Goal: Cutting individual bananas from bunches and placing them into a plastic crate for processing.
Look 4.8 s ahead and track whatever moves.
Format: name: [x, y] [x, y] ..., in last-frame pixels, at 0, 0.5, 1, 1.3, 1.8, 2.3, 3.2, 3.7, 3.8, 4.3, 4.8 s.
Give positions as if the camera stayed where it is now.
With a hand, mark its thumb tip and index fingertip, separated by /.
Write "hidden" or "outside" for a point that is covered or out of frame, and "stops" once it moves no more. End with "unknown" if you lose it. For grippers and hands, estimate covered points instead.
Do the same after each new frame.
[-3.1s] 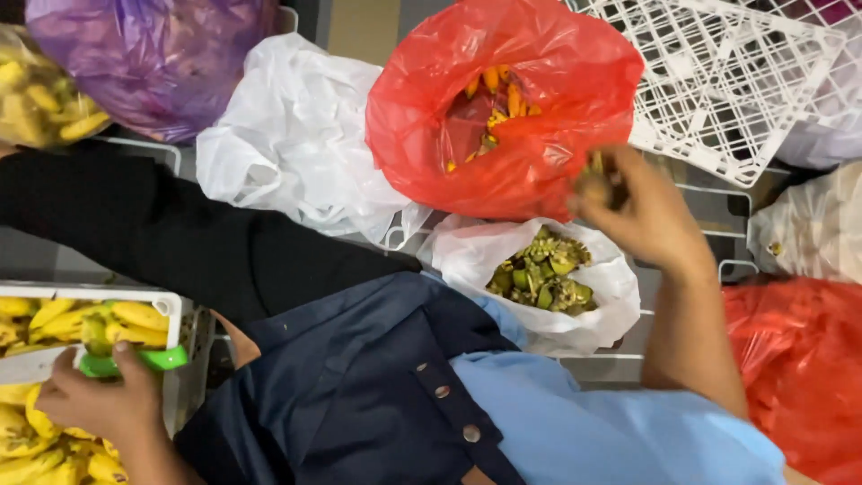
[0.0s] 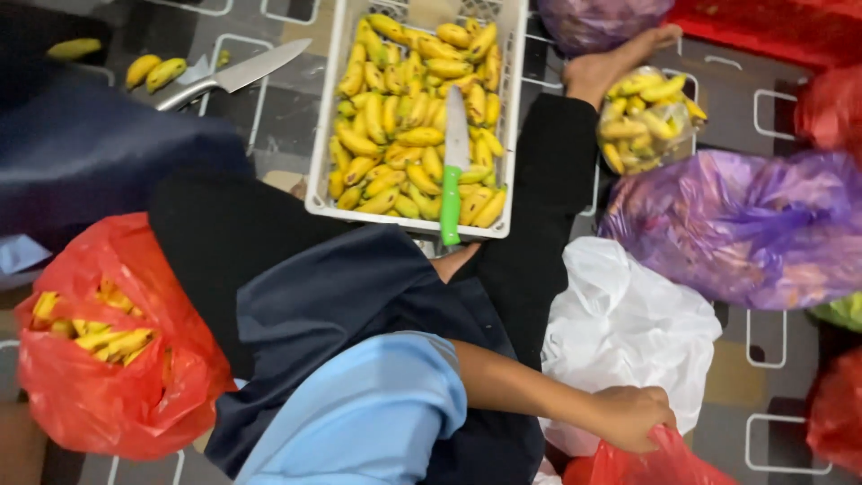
bunch of small bananas: hidden hidden hidden [450, 163] [357, 72] [329, 90] [335, 90] [327, 85] [331, 94] [331, 93] [361, 108]
small yellow banana: hidden hidden hidden hidden hidden hidden [344, 103] [341, 79] [344, 78] [354, 104] [384, 130]
left hand: [653, 443]/[673, 436] [629, 413]/[640, 401] [493, 222]/[515, 193] [330, 78]/[333, 61] [337, 80]/[336, 84] [326, 103]/[300, 54] [324, 103]/[321, 50] [320, 90]/[323, 56] [326, 92]/[329, 64] [336, 91]/[312, 54] [354, 116]/[335, 67]

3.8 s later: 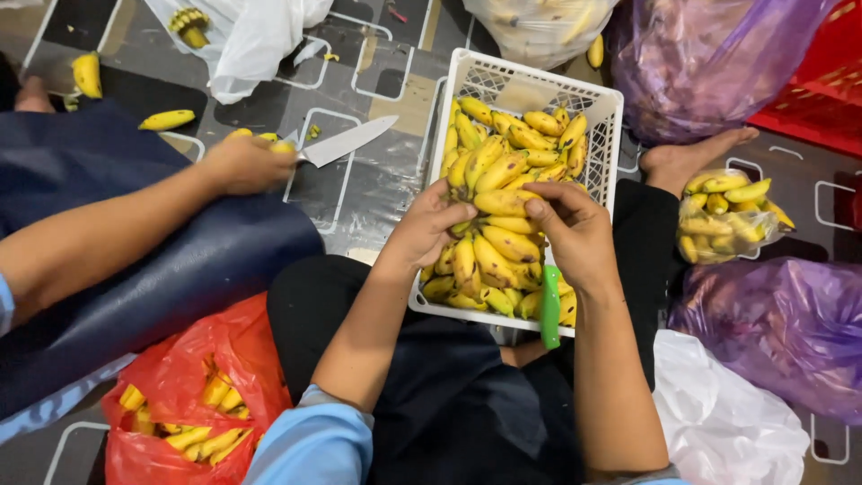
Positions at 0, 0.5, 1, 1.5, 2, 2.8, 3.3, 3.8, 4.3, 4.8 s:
green-handled knife: [551, 267] [551, 267] [551, 267] [551, 267] [551, 267] [551, 267] [551, 267] [551, 267] [556, 266] [616, 257]
bunch of small bananas: [490, 216] [485, 211] [511, 225] [513, 227] [475, 193] [486, 197] [492, 200] [500, 205] [533, 219] [513, 235]
small yellow banana: [506, 202] [509, 225] [531, 247] [534, 250] [589, 188] hidden hidden hidden hidden hidden
left hand: [479, 209]/[477, 176] [499, 215]/[460, 165] [512, 239]/[483, 180] [509, 236]/[495, 192] [458, 197]/[443, 168] [465, 194]/[455, 176] [481, 212]/[461, 165] [489, 229]/[466, 165] [505, 253]/[526, 188] [496, 253]/[500, 224]
right hand: [525, 203]/[526, 186] [505, 241]/[518, 216] [528, 262]/[541, 240] [540, 267]/[544, 247] [577, 206]/[599, 175] [545, 221]/[537, 214] [536, 231]/[543, 226] [531, 259]/[536, 247] [548, 323]/[568, 293] [608, 322]/[604, 307]

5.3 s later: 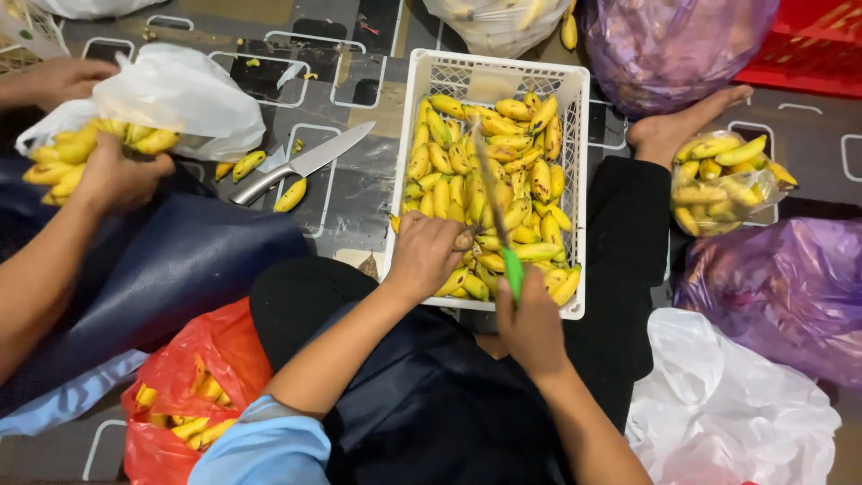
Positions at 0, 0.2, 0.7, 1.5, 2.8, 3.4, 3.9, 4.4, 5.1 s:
green-handled knife: [500, 222] [506, 217] [480, 238] [496, 192] [527, 195] [515, 218] [538, 253] [524, 221] [524, 221]
bunch of small bananas: [465, 222] [462, 221] [457, 239] [464, 214] [467, 224] [458, 230] [462, 236] [458, 250] [458, 250]
yellow banana with green tip: hidden hidden hidden hidden hidden hidden hidden [536, 171] [445, 144]
left hand: [457, 248]/[460, 230] [455, 250]/[457, 233] [454, 243]/[455, 232] [460, 212]/[463, 213] [465, 261]/[452, 221] [465, 264]/[448, 224] [493, 237]/[493, 202] [467, 179]/[467, 173] [416, 107]/[421, 108]
right hand: [505, 282]/[519, 266] [511, 282]/[529, 265] [485, 280]/[494, 273] [499, 248]/[510, 247] [515, 268]/[530, 253] [519, 269]/[525, 264] [540, 250]/[563, 230] [537, 182]/[540, 162] [443, 161]/[459, 127]

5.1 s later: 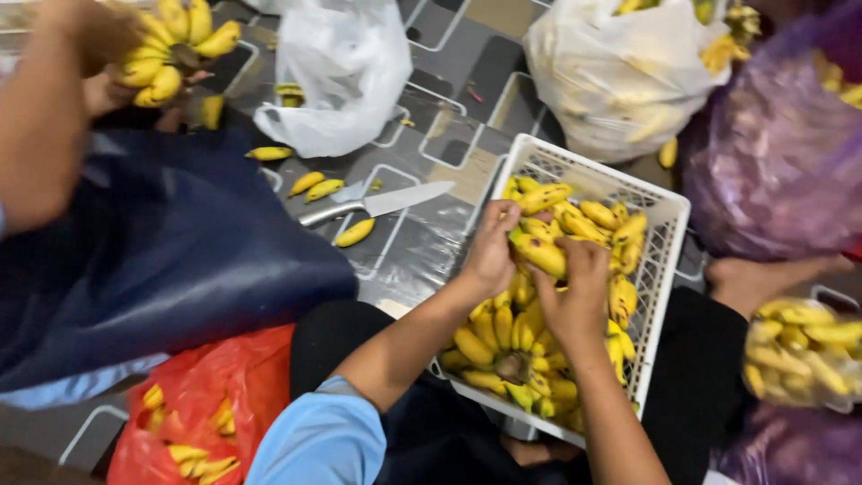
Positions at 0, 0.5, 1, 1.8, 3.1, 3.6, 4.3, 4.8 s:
green-handled knife: [598, 352] [598, 352] [598, 352] [598, 352] [598, 352] [598, 352] [603, 350] [601, 325]
bunch of small bananas: [509, 350] [509, 350] [509, 350] [509, 350] [567, 328] [570, 278] [556, 278] [560, 295]
yellow banana with green tip: [540, 253] [563, 255] [672, 310] [621, 266] hidden hidden hidden hidden
small yellow banana: [541, 199] [531, 201] [505, 184] [516, 210] hidden hidden hidden hidden
left hand: [518, 205]/[521, 206] [530, 220]/[509, 201] [500, 202]/[486, 195] [527, 225]/[534, 212] [500, 247]/[508, 228] [570, 279]/[564, 307] [539, 285]/[535, 254] [548, 299]/[543, 265]
right hand: [532, 267]/[561, 242] [551, 259]/[568, 239] [658, 303]/[688, 299] [612, 264]/[625, 244] [577, 348]/[625, 335] [559, 315]/[614, 309] [592, 384]/[610, 360] [603, 385]/[618, 346]

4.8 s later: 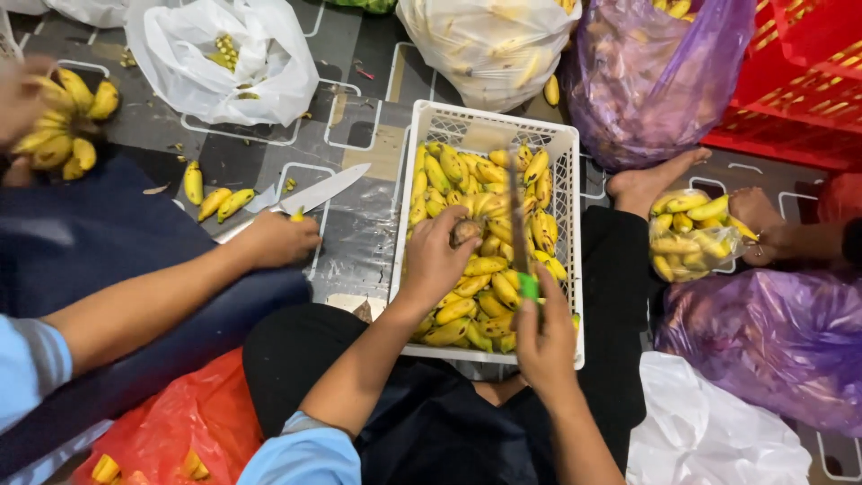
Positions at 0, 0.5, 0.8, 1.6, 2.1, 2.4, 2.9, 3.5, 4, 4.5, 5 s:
green-handled knife: [523, 249] [493, 234] [499, 230] [502, 234] [553, 217] [494, 238] [512, 221] [548, 197] [553, 196] [495, 207] [567, 223]
right hand: [537, 300]/[542, 264] [508, 288]/[523, 276] [518, 280]/[519, 282] [527, 267]/[516, 270] [541, 267]/[545, 262] [494, 273]/[505, 276] [512, 258]/[522, 257] [533, 263]/[553, 243] [554, 256]/[572, 239] [477, 258]/[505, 250] [546, 261]/[559, 248]

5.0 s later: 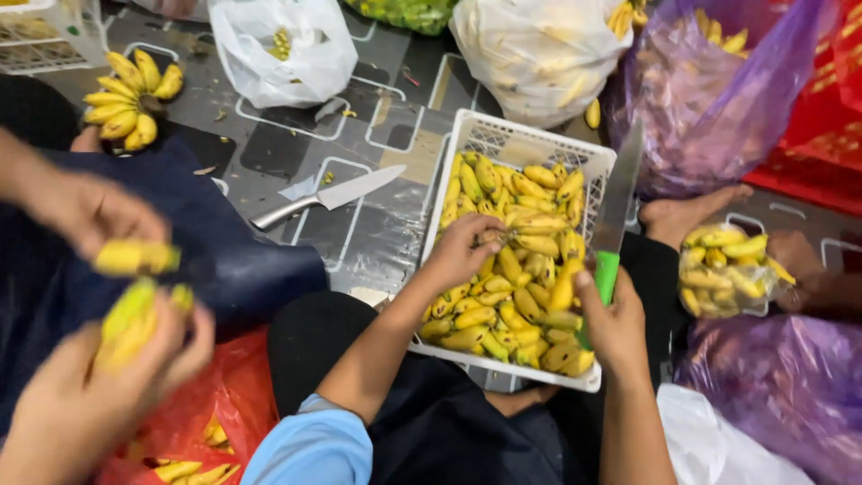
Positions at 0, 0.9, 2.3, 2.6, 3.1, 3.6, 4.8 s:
green-handled knife: [610, 236] [564, 228] [509, 244] [535, 236] [530, 231] [477, 245] [484, 253]
bunch of small bananas: [528, 245] [515, 239] [496, 252] [496, 250] [487, 254] [483, 258] [438, 238]
left hand: [498, 245]/[503, 227] [489, 242]/[485, 219] [478, 247]/[479, 222] [472, 249]/[473, 224] [464, 248]/[464, 223] [463, 262]/[457, 234] [428, 224]/[422, 218]
right hand: [577, 276]/[590, 265] [538, 275]/[558, 261] [518, 275]/[520, 285] [537, 277]/[534, 287] [520, 279]/[529, 271] [478, 284]/[491, 288] [487, 297]/[497, 281]

